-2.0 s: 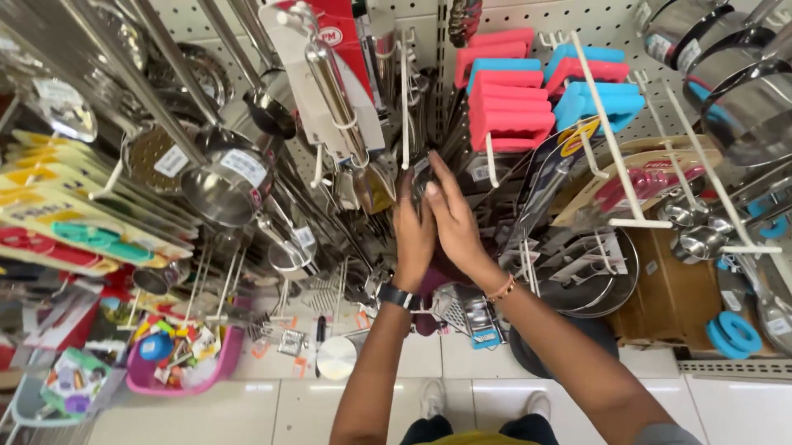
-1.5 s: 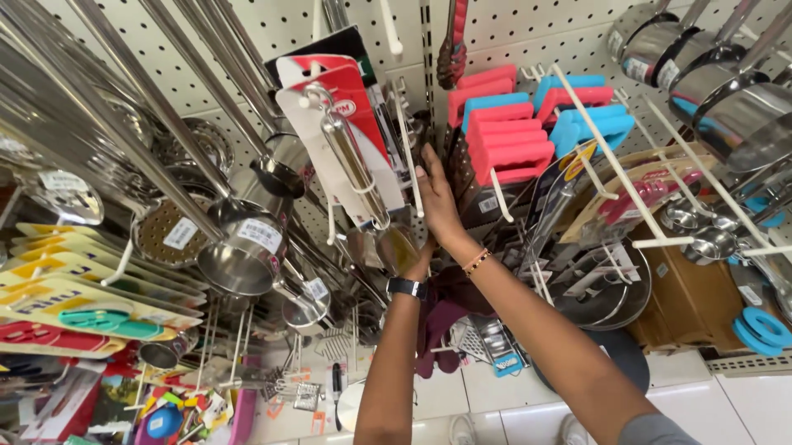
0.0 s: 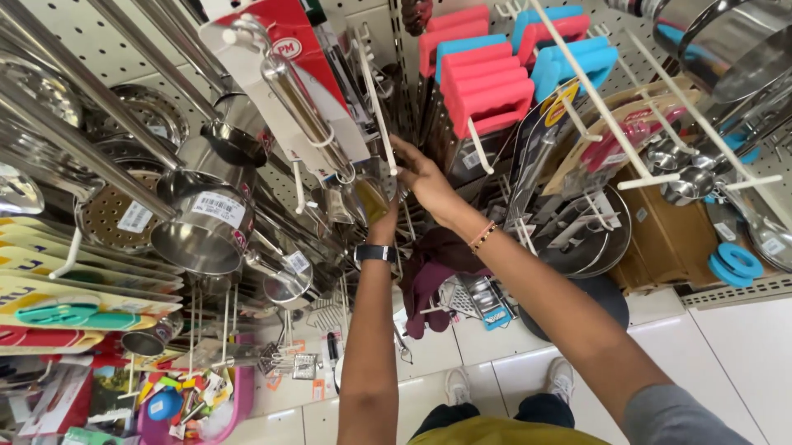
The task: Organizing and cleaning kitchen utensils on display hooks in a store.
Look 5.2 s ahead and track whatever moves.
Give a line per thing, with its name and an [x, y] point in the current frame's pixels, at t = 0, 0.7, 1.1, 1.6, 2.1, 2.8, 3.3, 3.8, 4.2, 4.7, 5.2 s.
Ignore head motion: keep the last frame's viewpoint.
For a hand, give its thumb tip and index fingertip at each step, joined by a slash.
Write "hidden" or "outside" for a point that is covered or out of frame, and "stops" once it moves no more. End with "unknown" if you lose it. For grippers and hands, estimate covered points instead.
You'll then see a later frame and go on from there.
left hand: [394, 190]/[390, 185] [358, 204]/[369, 190] [359, 191]/[367, 182] [390, 197]/[380, 191] [354, 204]/[369, 188] [357, 199]/[364, 193] [401, 156]/[384, 140] [399, 172]/[391, 157] [383, 169]/[375, 163] [375, 193]/[364, 188] [389, 196]/[385, 192]
right hand: [395, 172]/[389, 137] [398, 184]/[394, 148] [399, 187]/[396, 151] [399, 189]/[403, 154] [402, 159]/[411, 133] [416, 103]/[415, 99] [406, 113]/[405, 103] [404, 139]/[395, 118] [414, 151]/[397, 135] [409, 178]/[404, 163] [414, 216]/[415, 194]

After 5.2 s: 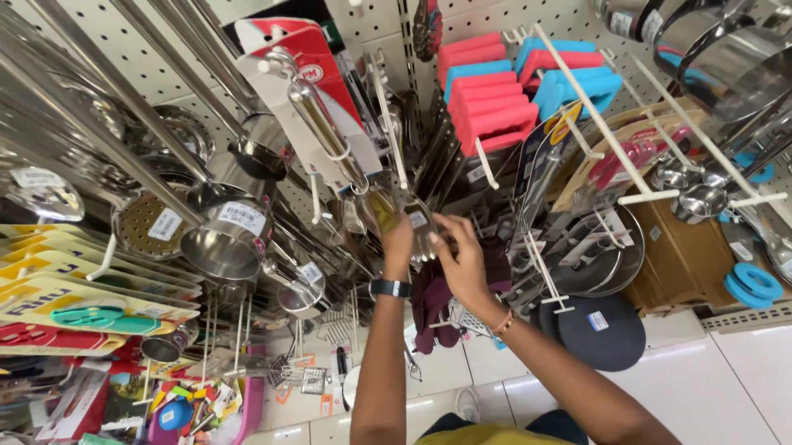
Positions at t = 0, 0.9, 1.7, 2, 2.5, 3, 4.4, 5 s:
steel serving tongs with string loop: [418, 225] [421, 214] [418, 206] [417, 204] [423, 232] [438, 268] [426, 269] [516, 358]
left hand: [406, 215]/[402, 211] [403, 204]/[403, 197] [413, 213]/[392, 202] [414, 216]/[400, 201] [408, 224]/[396, 208] [421, 244]/[424, 240] [430, 282]/[411, 261] [504, 346]/[497, 322]
right hand: [433, 238]/[434, 216] [437, 227]/[439, 199] [389, 79]/[389, 68] [389, 80]/[391, 71] [398, 128]/[401, 108] [404, 161]/[400, 153] [415, 210]/[415, 210] [542, 338]/[542, 299]

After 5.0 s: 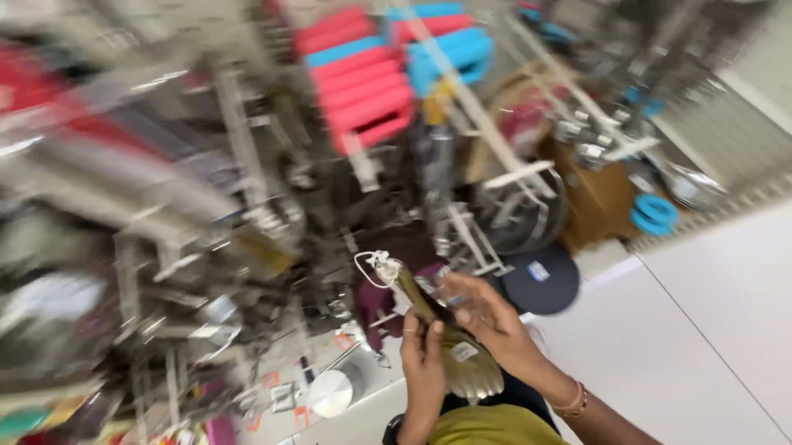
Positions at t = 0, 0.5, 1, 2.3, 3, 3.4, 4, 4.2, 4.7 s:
steel serving tongs with string loop: [445, 334] [622, 317] [677, 294] [537, 269] [552, 264] stops
left hand: [440, 322]/[430, 300] [616, 286]/[610, 278] [654, 263]/[659, 260] [552, 254]/[548, 254] [565, 295]/[554, 276] [537, 281]/[532, 263] [531, 302]/[523, 279] [492, 300]/[481, 275] [372, 210]/[332, 183]
right hand: [460, 308]/[452, 270] [645, 340]/[646, 313] [709, 298]/[689, 282] [566, 276]/[568, 266] [570, 302]/[574, 283] [544, 284]/[543, 266] [536, 300]/[527, 280] [501, 296]/[489, 275] [332, 182]/[318, 150]

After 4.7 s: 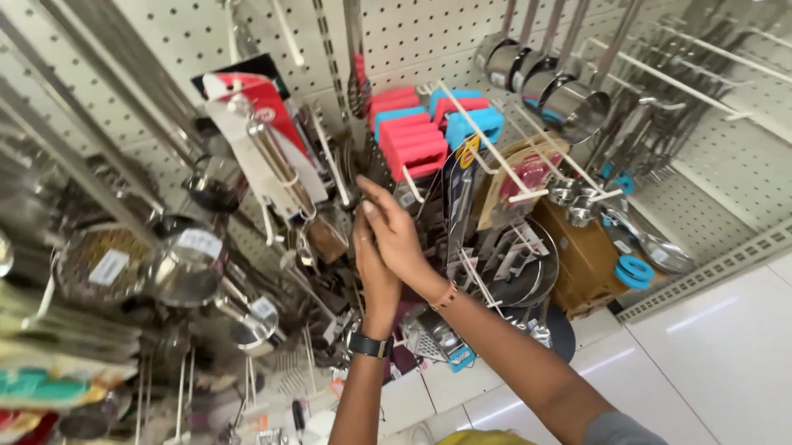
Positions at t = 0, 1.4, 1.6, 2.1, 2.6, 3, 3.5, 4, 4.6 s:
bunch of steel serving tongs: [350, 179] hidden hidden [347, 222] [357, 254] [368, 265] [377, 276] [379, 275] [536, 370]
left hand: [392, 233]/[364, 208] [391, 220]/[340, 189] [393, 222]/[342, 194] [401, 258]/[382, 236] [415, 290]/[371, 262] [395, 281]/[343, 265] [401, 283]/[376, 276] [403, 302]/[357, 274] [538, 388]/[514, 371]
right hand: [367, 204]/[360, 180] [328, 140]/[330, 134] [326, 140]/[331, 137] [338, 184]/[340, 180] [347, 207]/[350, 205] [350, 220]/[353, 221] [359, 231]/[357, 220] [370, 285]/[377, 238] [521, 345]/[527, 326]

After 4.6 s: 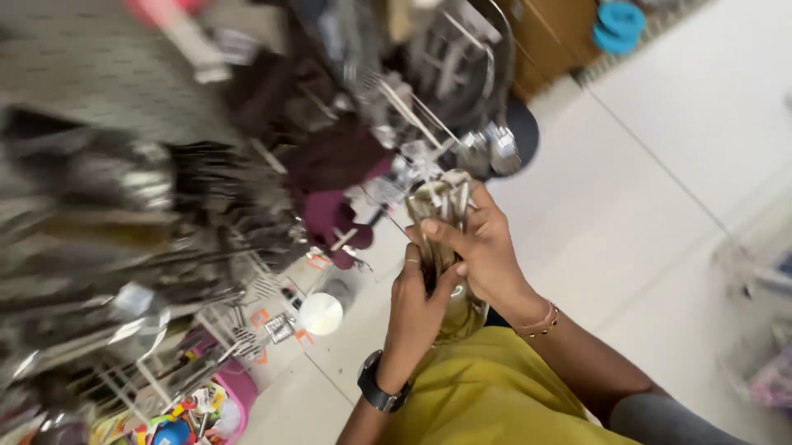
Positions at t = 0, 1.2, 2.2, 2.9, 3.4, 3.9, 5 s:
bunch of steel serving tongs: [448, 253] [505, 120] [530, 94] [529, 117] [503, 123] [501, 128] [462, 180]
maroon and brown cloth: [337, 179] [337, 179] [337, 179] [337, 179] [337, 179] [337, 179] [316, 169]
left hand: [458, 262]/[433, 245] [474, 146]/[457, 141] [492, 172]/[474, 149] [467, 224]/[454, 209] [468, 148]/[460, 146] [475, 164]/[461, 156] [317, 218]/[279, 208]
right hand: [426, 228]/[433, 193] [534, 94]/[532, 100] [500, 154]/[510, 143] [550, 123]/[542, 104] [508, 126]/[510, 123] [508, 152]/[493, 146] [330, 179]/[336, 185]

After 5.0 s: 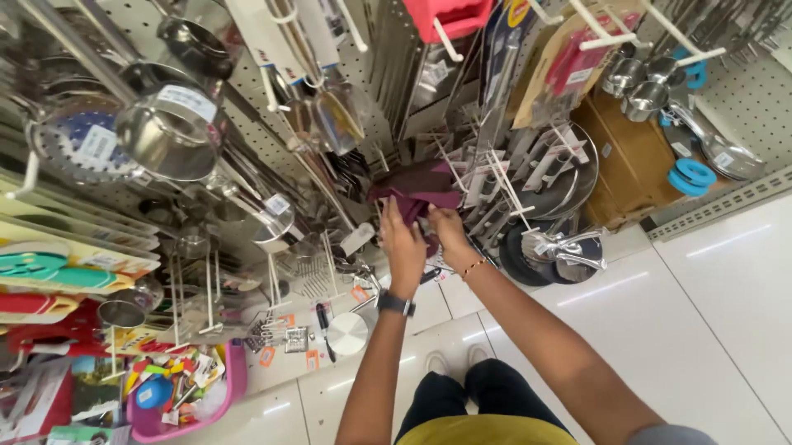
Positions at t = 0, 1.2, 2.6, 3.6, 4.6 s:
maroon and brown cloth: [417, 195] [454, 252] [428, 216] [358, 37] outside
left hand: [416, 224]/[393, 198] [429, 246]/[421, 236] [413, 252]/[402, 225] [391, 105]/[380, 92] [366, 33]/[356, 32]
right hand: [430, 205]/[430, 213] [547, 247]/[539, 202] [549, 235]/[517, 166] outside outside

